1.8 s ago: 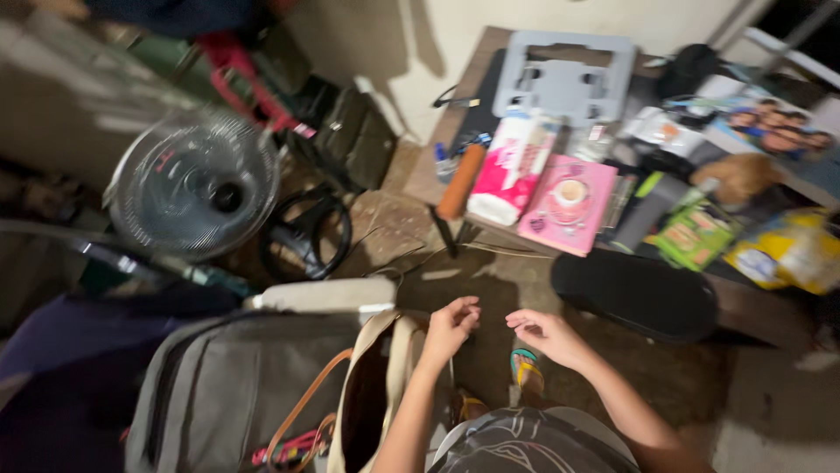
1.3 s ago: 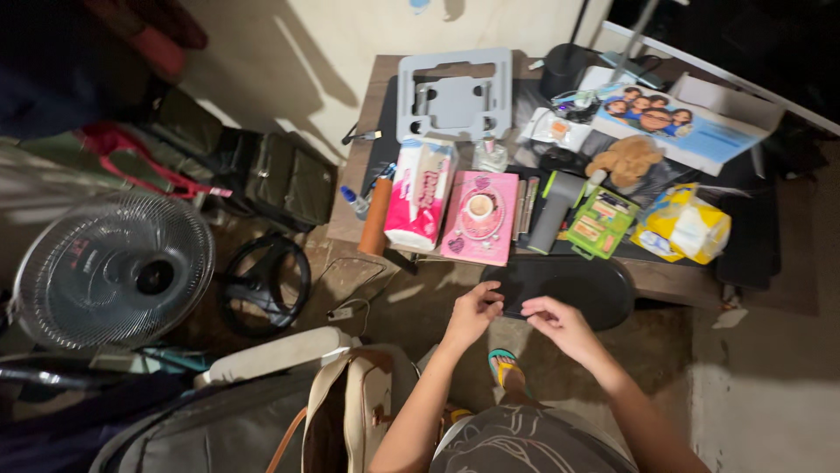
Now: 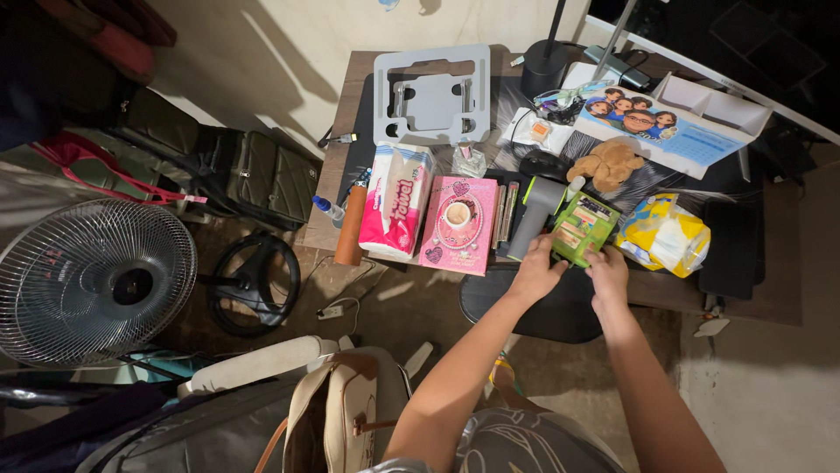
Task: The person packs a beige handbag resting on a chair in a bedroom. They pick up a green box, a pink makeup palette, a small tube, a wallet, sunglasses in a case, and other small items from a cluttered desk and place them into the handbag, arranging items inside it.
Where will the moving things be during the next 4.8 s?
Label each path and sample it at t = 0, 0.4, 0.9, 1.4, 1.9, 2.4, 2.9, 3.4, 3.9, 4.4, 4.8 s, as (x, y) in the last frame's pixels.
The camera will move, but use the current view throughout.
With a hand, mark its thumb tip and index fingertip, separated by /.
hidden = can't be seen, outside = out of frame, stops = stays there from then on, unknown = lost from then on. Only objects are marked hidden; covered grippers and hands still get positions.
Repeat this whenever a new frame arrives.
green plastic box: (581, 229) (582, 235) (560, 263) (360, 380) outside outside outside outside outside hidden hidden
beige handbag: (335, 415) (335, 415) (335, 415) (335, 415) (335, 415) (335, 415) outside (343, 464) (361, 437) stops
left hand: (565, 263)/(555, 231) (559, 266)/(552, 235) (559, 283)/(540, 263) (397, 350)/(429, 293) (326, 416)/(364, 340) outside outside outside outside/(345, 470) outside outside
right hand: (588, 251)/(590, 247) (590, 249)/(591, 246) (570, 282)/(580, 266) (426, 382)/(427, 358) (404, 361)/(407, 344) (313, 429)/(306, 419) (335, 417)/(341, 412) (343, 433)/(325, 413) outside (335, 441)/(323, 451) (326, 445)/(325, 438)

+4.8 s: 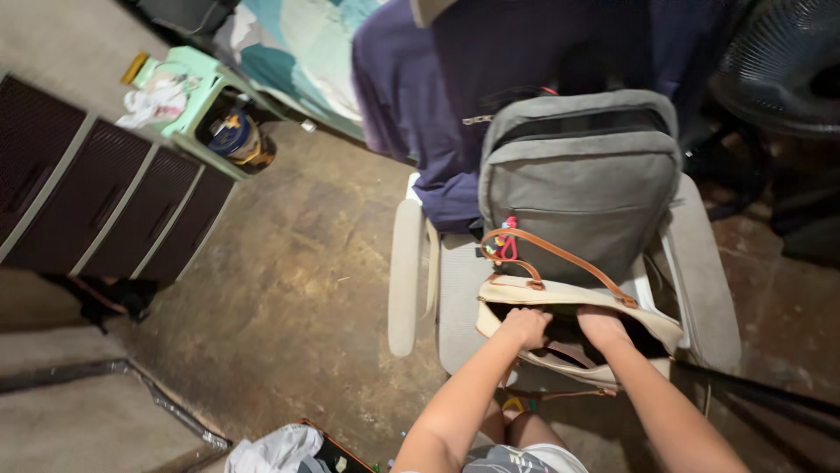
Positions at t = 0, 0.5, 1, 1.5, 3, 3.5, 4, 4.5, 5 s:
beige handbag: (575, 331) (579, 324) (579, 321) (578, 321) (541, 308) (536, 302) (561, 293) stops
left hand: (545, 342)/(545, 322) (545, 340)/(545, 318) (543, 352)/(538, 316) (541, 355)/(538, 314) (545, 342)/(560, 312) (549, 331)/(562, 305) (554, 330)/(563, 291) (681, 364)/(698, 318) outside
right hand: (585, 305)/(586, 299) (558, 331)/(561, 310) (546, 335)/(546, 317) (546, 334)/(546, 315) (545, 327)/(559, 286) (543, 314)/(555, 274) (556, 329)/(562, 290) (684, 366)/(740, 349) outside

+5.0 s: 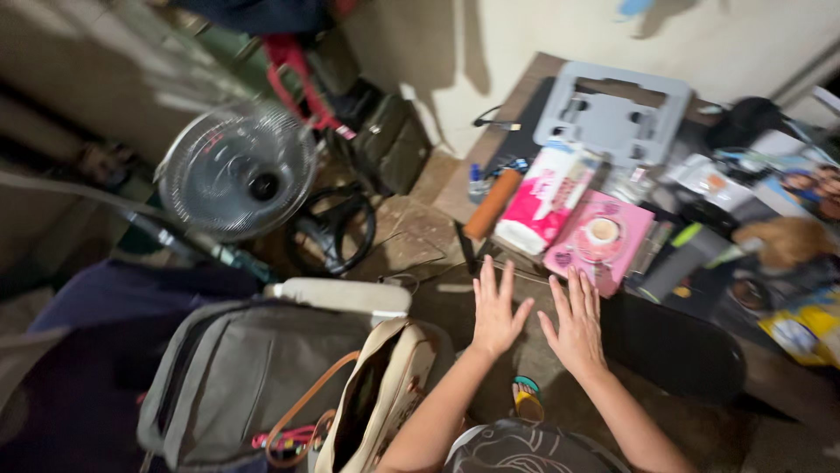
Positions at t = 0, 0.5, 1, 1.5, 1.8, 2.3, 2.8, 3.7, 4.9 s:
pink makeup palette: (600, 242) (600, 242) (600, 242) (600, 242) (600, 242) (587, 242) (581, 252) (580, 256) (580, 271)
small round white compact: (602, 231) (602, 231) (602, 231) (602, 231) (602, 231) (600, 248) (608, 305) (608, 342) (618, 338)
left hand: (532, 302)/(507, 261) (558, 247)/(505, 197) (546, 232)/(514, 194) (554, 240)/(515, 194) (552, 271)/(548, 258) (544, 257)/(535, 260) (551, 294)/(534, 254) (535, 273)/(543, 272) (536, 285)/(543, 279)
right hand: (541, 313)/(554, 274) (580, 321)/(593, 285) (591, 322)/(603, 287) (596, 310)/(612, 288) (588, 256)/(605, 234) (586, 256)/(605, 235) (584, 303)/(602, 296) (602, 320)/(597, 320) (613, 316)/(607, 314)

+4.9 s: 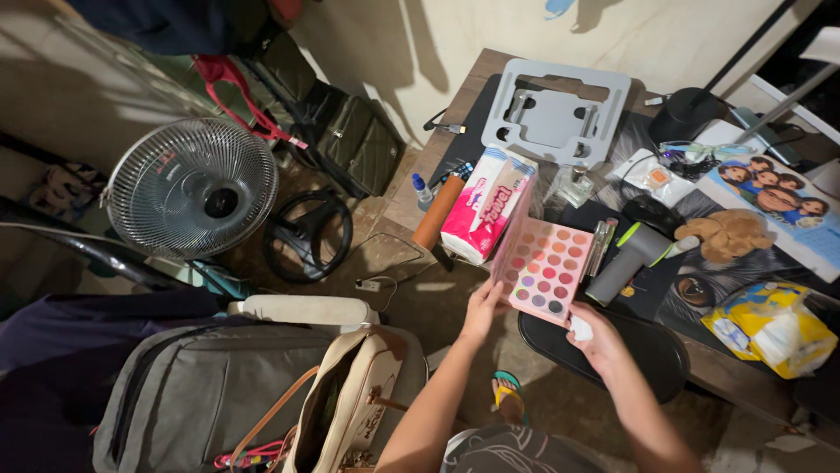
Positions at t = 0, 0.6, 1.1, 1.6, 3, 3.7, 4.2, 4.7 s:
pink makeup palette: (539, 267) (496, 302) (338, 402) outside outside outside (374, 436) (376, 406)
small round white compact: (580, 328) (567, 355) (409, 397) (341, 471) outside outside (367, 424) (360, 399)
beige handbag: (349, 401) (349, 401) (349, 401) (349, 401) (349, 401) (403, 377) (415, 373) (403, 379)
left hand: (499, 285)/(506, 278) (459, 345)/(479, 337) (351, 467)/(354, 438) outside outside (360, 464)/(351, 448) (393, 467)/(396, 460) outside
right hand: (575, 307)/(570, 305) (565, 347)/(550, 310) (427, 377)/(399, 347) (361, 431)/(337, 401) (250, 444)/(239, 430) (305, 450)/(273, 434) (396, 411)/(380, 403) (373, 388)/(358, 378)

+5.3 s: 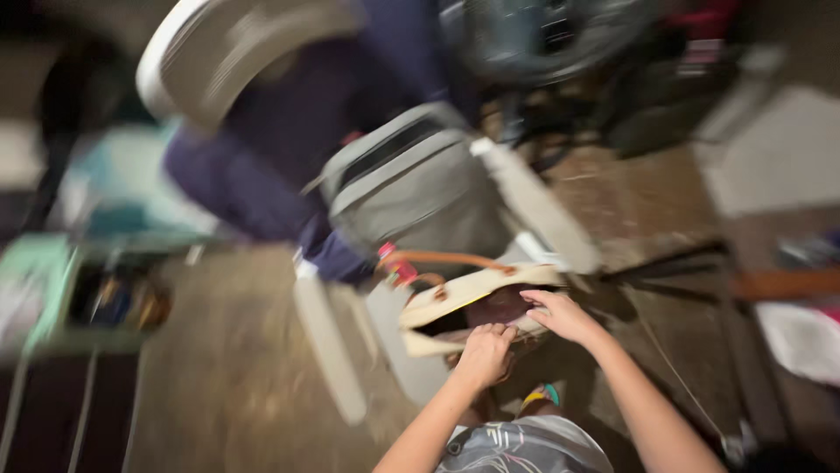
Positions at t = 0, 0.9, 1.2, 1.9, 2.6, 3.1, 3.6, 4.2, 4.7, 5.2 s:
bunch of slim makeup tubes: hidden outside outside outside (816, 383) (598, 279) (493, 325) (485, 315) (483, 341) hidden
beige handbag: (483, 311) (482, 294) (482, 294) (482, 294) (482, 294) (482, 294) (481, 315) (488, 317) (493, 317) (501, 315)
left hand: (507, 352)/(513, 330) (822, 449)/(834, 439) (828, 454)/(817, 435) (836, 449)/(825, 430) (775, 390)/(785, 378) (581, 301)/(584, 283) (471, 365)/(468, 355) (472, 368)/(472, 346) (470, 371)/(475, 352) (489, 346)/(488, 334)
right hand: (531, 315)/(525, 296) outside outside outside (831, 382)/(798, 355) (589, 275)/(571, 263) (507, 324)/(502, 320) (482, 324)/(474, 315) (485, 337)/(492, 334) (501, 317)/(497, 308)

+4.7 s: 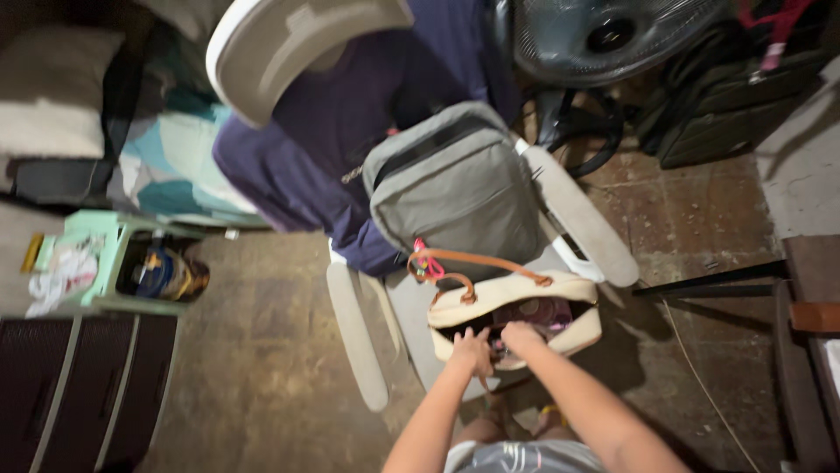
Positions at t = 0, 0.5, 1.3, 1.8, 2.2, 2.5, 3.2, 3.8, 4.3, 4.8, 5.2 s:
gray and green handheld fan: hidden hidden outside outside outside outside (649, 276) (497, 292) hidden hidden hidden
beige handbag: (513, 322) (523, 320) outside outside outside outside outside (491, 294) (477, 282) (465, 276) (462, 257)
left hand: (484, 374)/(490, 356) (507, 351)/(506, 339) outside outside outside (801, 453)/(832, 423) (592, 332)/(586, 299) (464, 336)/(471, 322) (462, 343)/(471, 331) (454, 346)/(463, 335) (470, 298)/(477, 286)
right hand: (503, 341)/(509, 339) (522, 323)/(519, 314) outside outside outside outside (617, 288)/(614, 279) (524, 297)/(516, 282) (468, 307)/(462, 284) (456, 292)/(454, 279) (471, 295)/(466, 291)

